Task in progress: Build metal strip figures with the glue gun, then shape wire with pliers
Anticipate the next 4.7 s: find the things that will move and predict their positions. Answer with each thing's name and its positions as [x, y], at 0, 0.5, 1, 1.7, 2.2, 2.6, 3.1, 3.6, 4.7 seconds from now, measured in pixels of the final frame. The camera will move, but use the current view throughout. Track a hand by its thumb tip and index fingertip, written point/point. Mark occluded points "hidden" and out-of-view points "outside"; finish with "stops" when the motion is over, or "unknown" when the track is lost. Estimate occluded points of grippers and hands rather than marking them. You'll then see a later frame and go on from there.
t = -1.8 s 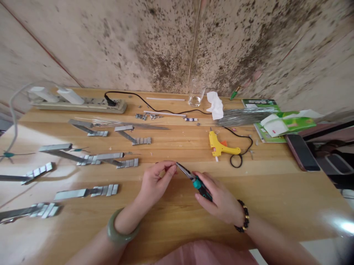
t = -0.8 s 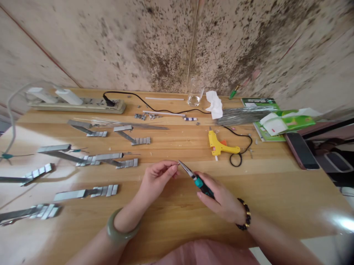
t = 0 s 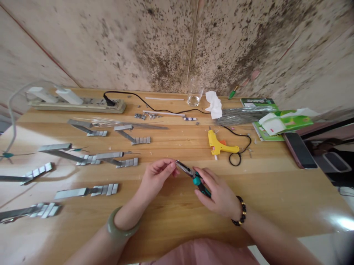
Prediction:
small bent wire piece: [176, 162] [177, 162] [177, 159] [177, 159] [177, 161] [178, 161] [178, 161] [175, 159] [166, 156]
left hand: [176, 164]/[177, 165] [177, 165]/[178, 167] [173, 161]/[179, 162] [173, 162]/[174, 167] [174, 164]/[175, 170] [174, 162]/[179, 166] [178, 166]/[180, 167] [174, 163]/[177, 164] [166, 158]/[171, 158]

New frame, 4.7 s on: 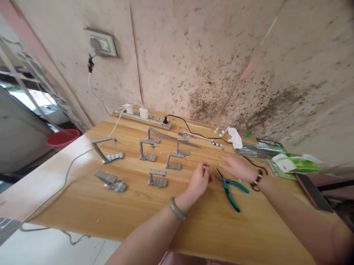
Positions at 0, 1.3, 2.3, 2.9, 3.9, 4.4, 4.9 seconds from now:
small bent wire piece: [207, 165] [209, 167] [224, 182] [226, 186] [226, 187] [226, 186] [214, 171]
long thin straight wire: hidden hidden [238, 168] [235, 166] [232, 165] [232, 162] [215, 148]
left hand: [209, 166]/[210, 168] [211, 168]/[210, 170] [227, 182]/[224, 185] [230, 187]/[226, 191] [230, 189]/[226, 194] [230, 189]/[225, 194] [218, 173]/[214, 174]

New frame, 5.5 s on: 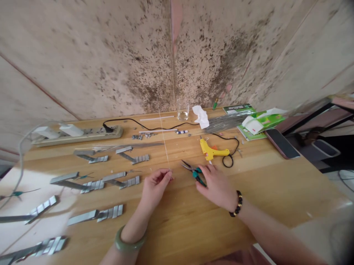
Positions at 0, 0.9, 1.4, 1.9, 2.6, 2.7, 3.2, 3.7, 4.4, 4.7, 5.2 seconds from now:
teal-handled needle-nose pliers: [196, 173] [179, 182] [175, 190] [174, 192] [176, 191] [176, 191] [177, 190] [179, 189] [180, 187] [182, 183] [179, 183]
small bent wire piece: [170, 171] [174, 176] [178, 183] [179, 185] [180, 185] [180, 185] [181, 185] [181, 185] [180, 183] [178, 180] [166, 168]
long thin straight wire: [164, 141] [172, 157] [181, 169] [182, 173] hidden hidden hidden hidden hidden hidden hidden
left hand: [173, 173]/[172, 174] [176, 177]/[176, 180] [181, 186]/[180, 188] [182, 187]/[181, 191] [182, 186]/[182, 191] [182, 186]/[182, 191] [182, 186]/[182, 191] [183, 186]/[182, 192] [183, 185]/[181, 189] [181, 182]/[180, 184] [169, 170]/[169, 172]
right hand: [199, 181]/[198, 167] [192, 187]/[185, 182] [192, 198]/[182, 188] [191, 198]/[185, 193] [191, 199]/[185, 192] [192, 199]/[186, 193] [192, 199]/[187, 193] [191, 198]/[189, 195] [191, 195]/[189, 193] [194, 186]/[189, 184] [196, 183]/[185, 184]

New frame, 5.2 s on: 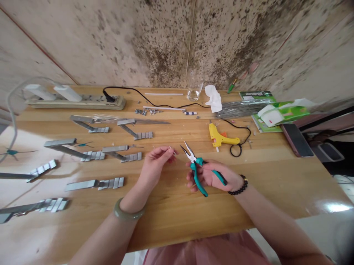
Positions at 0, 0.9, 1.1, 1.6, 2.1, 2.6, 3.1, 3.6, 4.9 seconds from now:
teal-handled needle-nose pliers: [196, 165] [194, 175] [194, 175] [194, 174] [193, 175] [196, 178] stops
right hand: [202, 167]/[190, 167] [201, 179]/[186, 177] [202, 179]/[186, 178] [199, 180]/[186, 177] [195, 184]/[184, 177] [205, 183]/[186, 182] [207, 180]/[188, 183] [207, 180]/[186, 186] [204, 181]/[187, 183]

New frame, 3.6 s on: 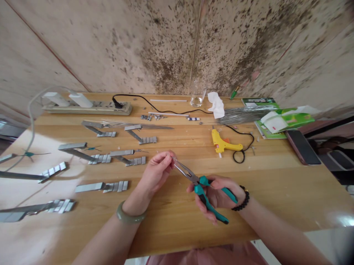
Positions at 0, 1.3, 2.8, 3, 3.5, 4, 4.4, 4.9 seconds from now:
right hand: [210, 186]/[189, 191] [206, 187]/[190, 188] [212, 186]/[193, 190] [213, 185]/[193, 191] [213, 187]/[192, 194] [207, 191]/[191, 192] [199, 194]/[191, 188] [197, 191]/[191, 176]

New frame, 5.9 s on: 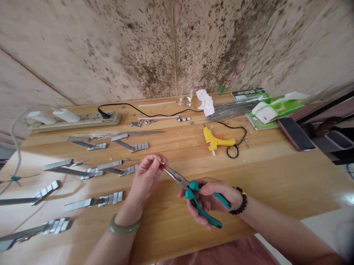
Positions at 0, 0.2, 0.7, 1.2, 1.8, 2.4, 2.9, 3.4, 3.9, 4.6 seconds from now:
right hand: [200, 190]/[182, 196] [200, 187]/[182, 195] [202, 186]/[183, 194] [198, 193]/[180, 194] [197, 192]/[180, 189] [200, 190]/[180, 194] [200, 188]/[180, 192] [200, 190]/[181, 193] [197, 192]/[179, 193] [189, 196]/[181, 192]

